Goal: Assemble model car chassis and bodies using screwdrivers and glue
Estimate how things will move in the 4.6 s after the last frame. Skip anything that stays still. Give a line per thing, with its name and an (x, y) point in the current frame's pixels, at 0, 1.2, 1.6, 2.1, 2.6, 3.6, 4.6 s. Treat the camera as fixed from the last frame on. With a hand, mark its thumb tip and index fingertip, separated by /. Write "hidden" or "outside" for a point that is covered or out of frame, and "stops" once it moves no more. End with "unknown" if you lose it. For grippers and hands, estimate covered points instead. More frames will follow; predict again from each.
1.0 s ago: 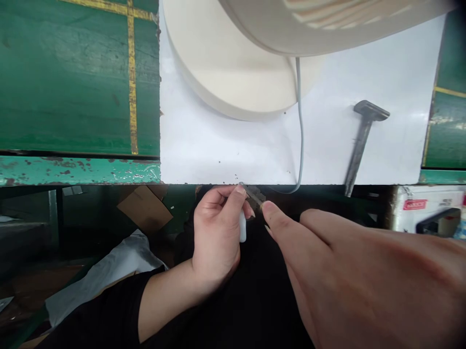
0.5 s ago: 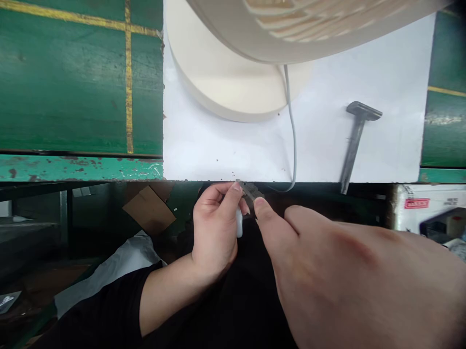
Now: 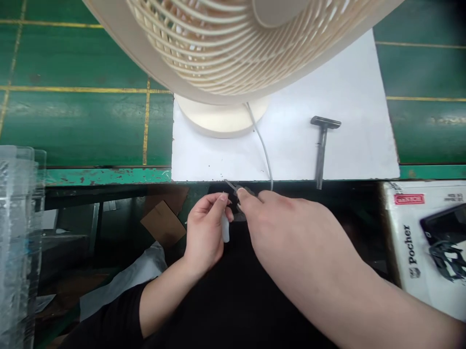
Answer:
small file with red-brown handle: (234, 187) outside (410, 273) (394, 284) (376, 282) (341, 224) (281, 193)
white plastic glue bottle: (226, 229) hidden hidden hidden hidden (290, 247) (232, 214)
tiny dark model part: hidden hidden (406, 307) (395, 318) (382, 315) (313, 221) (245, 187)
left hand: (232, 191)/(229, 198) (447, 270)/(448, 279) (423, 326)/(397, 318) (408, 326)/(387, 333) (401, 328)/(383, 327) (320, 218)/(307, 223) (247, 181)/(246, 195)
right hand: (267, 213)/(246, 198) (437, 272)/(405, 268) (417, 307)/(399, 314) (407, 322)/(400, 333) (389, 320)/(385, 328) (342, 241)/(321, 226) (287, 207)/(279, 191)

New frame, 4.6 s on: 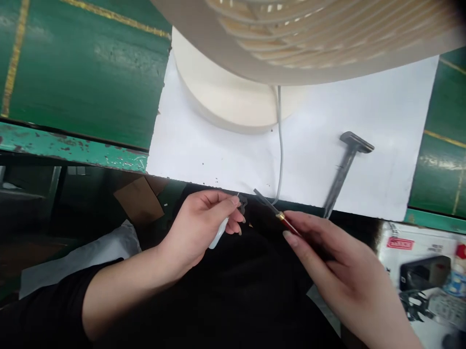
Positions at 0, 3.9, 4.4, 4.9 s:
small file with red-brown handle: (282, 218) hidden hidden (259, 195)
white plastic glue bottle: (218, 234) (226, 231) (228, 233) (214, 253)
tiny dark model part: (242, 202) (236, 191) (238, 191) (237, 210)
left hand: (247, 195)/(241, 212) (238, 187)/(241, 210) (238, 188)/(241, 211) (240, 206)/(236, 225)

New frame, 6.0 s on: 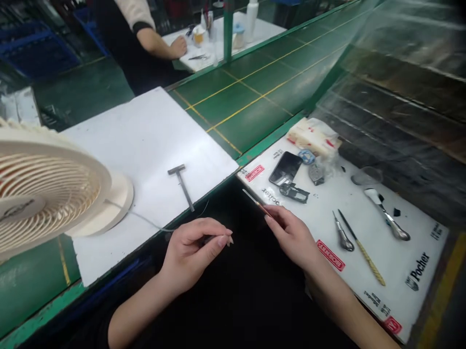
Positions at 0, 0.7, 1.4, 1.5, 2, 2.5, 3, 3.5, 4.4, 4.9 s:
small file with red-brown handle: (258, 205) (246, 175) (318, 216) stops
white plastic glue bottle: hidden (209, 254) hidden hidden hidden hidden hidden hidden (344, 260) (337, 254)
dark model car body: (294, 193) (294, 193) (294, 193) (294, 193) (294, 193) (294, 193) (294, 193) (294, 193) (295, 192) (293, 303)
tiny dark model part: hidden hidden (292, 262) (295, 270) (310, 255) (295, 247) (299, 258) (295, 249) hidden hidden
left hand: (225, 238)/(232, 238) (213, 233)/(214, 237) (280, 257)/(275, 236) (286, 264)/(283, 247) (302, 263)/(305, 241) (288, 250)/(291, 234) (289, 261)/(299, 244) (298, 255)/(316, 252) (284, 196)/(287, 183) (277, 288)/(284, 266)
right hand: (266, 215)/(262, 208) (245, 191)/(238, 178) (303, 271)/(301, 257) (307, 284)/(312, 279) (316, 258)/(324, 257) (298, 249)/(305, 248) (306, 266)/(322, 270) (287, 250)/(288, 231) (353, 264)/(332, 250) (337, 254)/(326, 246)

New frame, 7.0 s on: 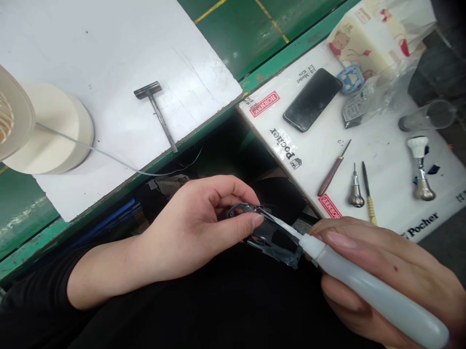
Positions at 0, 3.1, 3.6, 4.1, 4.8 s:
white plastic glue bottle: (371, 291) hidden hidden hidden (360, 250)
dark model car body: (267, 236) (262, 230) (262, 232) (262, 228) (308, 212)
left hand: (274, 223)/(263, 213) (268, 226)/(262, 211) (265, 227)/(261, 212) (265, 214)/(256, 208) (312, 192)/(289, 179)

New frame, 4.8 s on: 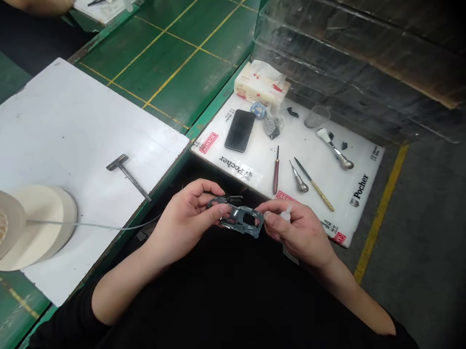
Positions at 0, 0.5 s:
white plastic glue bottle: (287, 231) (295, 206)
dark model car body: (237, 217) (262, 201)
left hand: (233, 203)/(224, 198) (261, 192)/(245, 186)
right hand: (260, 217)/(254, 215) (278, 198)/(273, 202)

